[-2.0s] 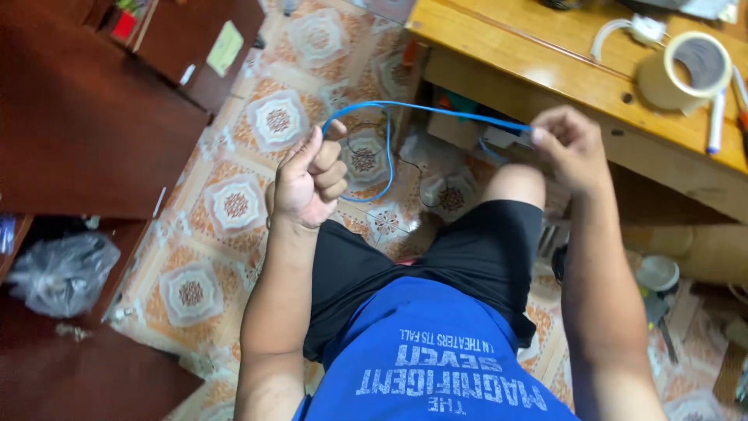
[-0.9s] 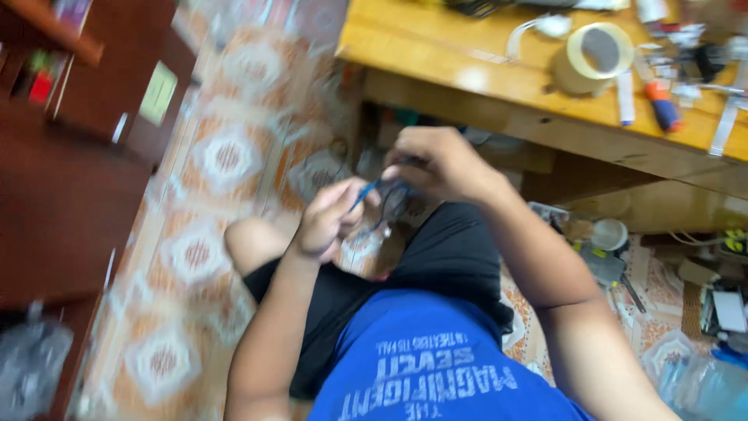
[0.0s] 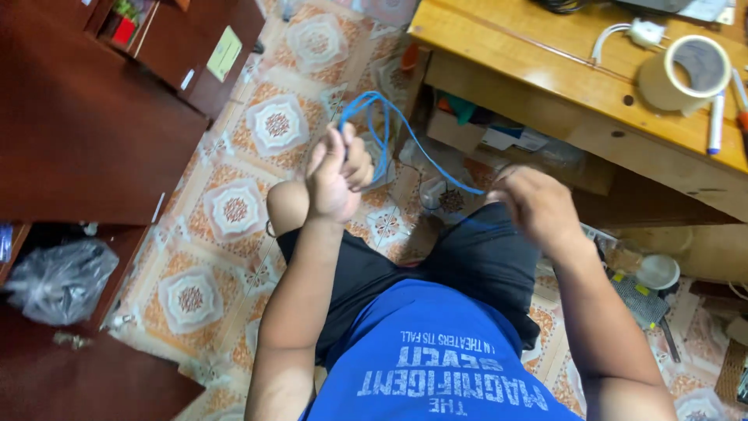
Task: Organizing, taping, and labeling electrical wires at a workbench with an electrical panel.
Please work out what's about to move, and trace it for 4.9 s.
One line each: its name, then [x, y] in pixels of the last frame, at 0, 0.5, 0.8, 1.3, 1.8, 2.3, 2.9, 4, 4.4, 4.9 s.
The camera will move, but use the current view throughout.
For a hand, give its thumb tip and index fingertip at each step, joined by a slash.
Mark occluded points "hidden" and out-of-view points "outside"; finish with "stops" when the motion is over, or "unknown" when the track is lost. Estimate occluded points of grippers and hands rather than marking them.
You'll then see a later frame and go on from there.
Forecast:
blue electrical wire: [376, 129] [437, 168] [431, 209] [442, 193] [447, 177] [415, 136] [456, 197] [423, 145] [463, 207] [400, 174]
left hand: [329, 129]/[348, 140] [408, 173]/[423, 190] [424, 186]/[433, 209] [428, 183]/[439, 205] [378, 160]/[411, 168] [376, 147]/[407, 126] [431, 198]/[450, 220] [388, 150]/[406, 162] [441, 208]/[460, 229] [342, 156]/[351, 180]
right hand: [490, 191]/[500, 194] [416, 202]/[435, 201] [445, 192]/[458, 180] [460, 172]/[459, 175] [566, 159]/[559, 148] [527, 221]/[521, 221] [465, 198]/[471, 184] [481, 226]/[494, 233] [463, 211]/[476, 193] [601, 179]/[606, 179]

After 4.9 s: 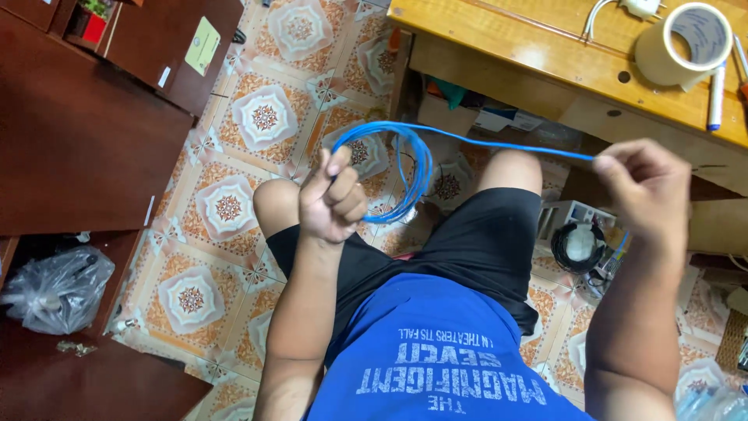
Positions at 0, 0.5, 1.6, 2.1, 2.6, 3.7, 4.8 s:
blue electrical wire: [386, 166] [440, 169] [449, 196] [440, 165] [440, 154] [434, 146] [481, 138]
left hand: [322, 152]/[332, 176] [423, 177]/[432, 190] [400, 159]/[399, 184] [388, 139]/[394, 162] [386, 145]/[404, 163] [385, 129]/[407, 143] [486, 144]/[489, 174]
right hand: [595, 159]/[599, 160] [445, 205]/[455, 208] [528, 165]/[521, 157] [506, 158]/[506, 142] [465, 172]/[479, 146] [437, 198]/[443, 191] [443, 189]/[446, 174]

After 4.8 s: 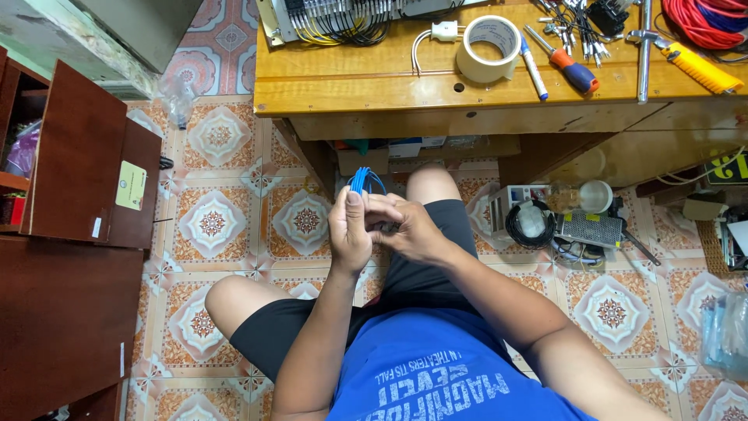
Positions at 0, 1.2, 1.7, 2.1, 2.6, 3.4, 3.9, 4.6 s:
blue electrical wire: [365, 185] [395, 179] [401, 177] [400, 175] [381, 172] [345, 213] [388, 233] [387, 267]
roll of masking tape: [489, 48] [489, 48] [489, 48] [489, 48] [489, 48] [492, 48] [424, 170] [396, 226]
left hand: [361, 192]/[381, 212] [382, 194]/[381, 172] [386, 200]/[386, 182] [388, 195]/[386, 180] [354, 181]/[360, 172] [316, 203]/[318, 192] [366, 215]/[377, 217] [378, 228]/[390, 232]
right hand: [359, 237]/[356, 223] [380, 193]/[379, 189] [391, 185]/[390, 180] [390, 184]/[390, 179] [378, 198]/[377, 186] [497, 77]/[504, 56] [445, 158]/[436, 163] [406, 250]/[400, 195]

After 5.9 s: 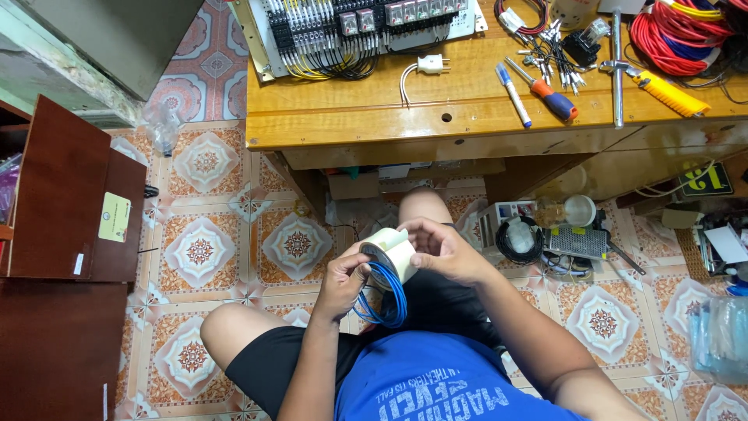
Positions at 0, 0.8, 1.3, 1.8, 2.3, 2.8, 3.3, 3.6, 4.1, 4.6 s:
blue electrical wire: [383, 296] [351, 238] [376, 172] [393, 183] [395, 181] [395, 183] [389, 200] [387, 199] [389, 203] [389, 207]
roll of masking tape: [389, 256] [417, 219] [390, 234] [395, 220] [395, 214] [388, 221] [399, 238] [395, 235] [397, 238] [396, 244]
left hand: [375, 261]/[381, 266] [325, 228]/[333, 224] [357, 172]/[359, 163] [377, 187]/[381, 176] [378, 188]/[383, 178] [376, 188]/[383, 180] [394, 209]/[399, 196] [389, 207]/[396, 197] [391, 212]/[397, 203] [387, 219]/[399, 211]
right hand: [412, 259]/[401, 231] [433, 218]/[424, 221] [399, 233]/[388, 215] [394, 217]/[389, 202] [392, 219]/[385, 195] [394, 224]/[394, 208] [407, 206]/[400, 173] [406, 211]/[405, 172] [408, 209]/[403, 179] [408, 219]/[402, 202]

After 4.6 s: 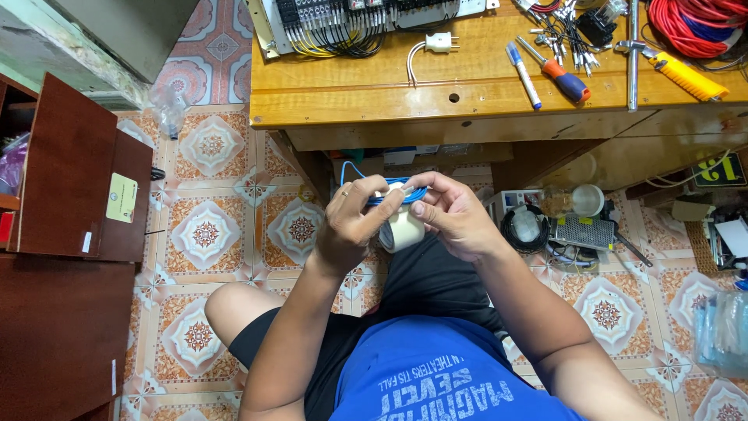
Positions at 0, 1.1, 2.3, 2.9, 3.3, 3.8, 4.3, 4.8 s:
blue electrical wire: [394, 191] [404, 192] [396, 187] [369, 214] [387, 224] [382, 220] [391, 205] [400, 209]
roll of masking tape: [400, 228] [409, 221] [406, 216] [406, 203] [405, 156] [391, 153] [391, 174] [395, 201]
left hand: [392, 202]/[404, 194] [399, 197]/[403, 189] [397, 188]/[391, 193] [382, 184]/[381, 183] [384, 195]/[382, 183] [377, 187]/[371, 182] [396, 194]/[392, 183] [391, 190]/[383, 186]
right hand: [413, 204]/[407, 186] [408, 193]/[409, 183] [408, 193]/[408, 177] [417, 222]/[419, 167] [403, 196]/[442, 127] [400, 171]/[400, 163] [406, 169]/[407, 165] [418, 195]/[396, 178]

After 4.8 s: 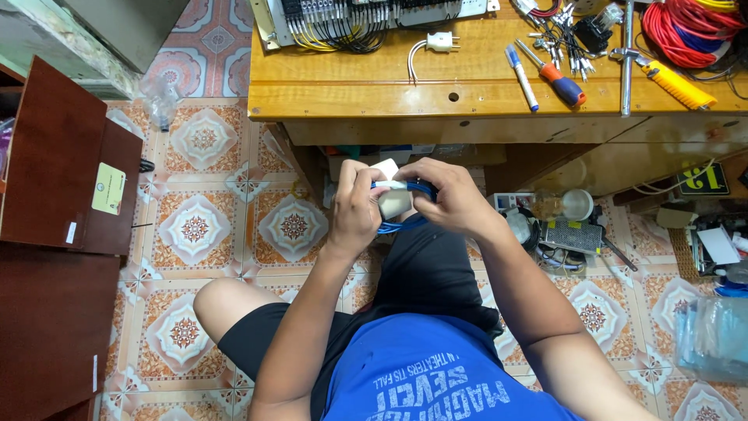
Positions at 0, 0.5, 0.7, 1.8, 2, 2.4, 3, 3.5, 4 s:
blue electrical wire: [397, 205] [377, 211] [391, 203] [383, 207] [383, 223] [362, 244] [328, 232] [321, 255] [304, 234]
roll of masking tape: [393, 196] [388, 205] [398, 198] [401, 189] [395, 218] [397, 237] [373, 246] [368, 249] [371, 235]
left hand: [389, 185]/[381, 181] [373, 178]/[361, 161] [377, 204]/[364, 174] [376, 211]/[370, 205] [381, 218]/[371, 191] [374, 236]/[379, 221] [344, 232]/[355, 215] [346, 235]/[350, 227] [336, 227]/[348, 225]
right hand: [416, 191]/[394, 173] [398, 186]/[390, 173] [407, 177]/[399, 164] [404, 176]/[403, 168] [399, 194]/[394, 190] [393, 225]/[389, 208] [375, 235]/[384, 217] [367, 233]/[369, 214] [376, 279]/[373, 246]

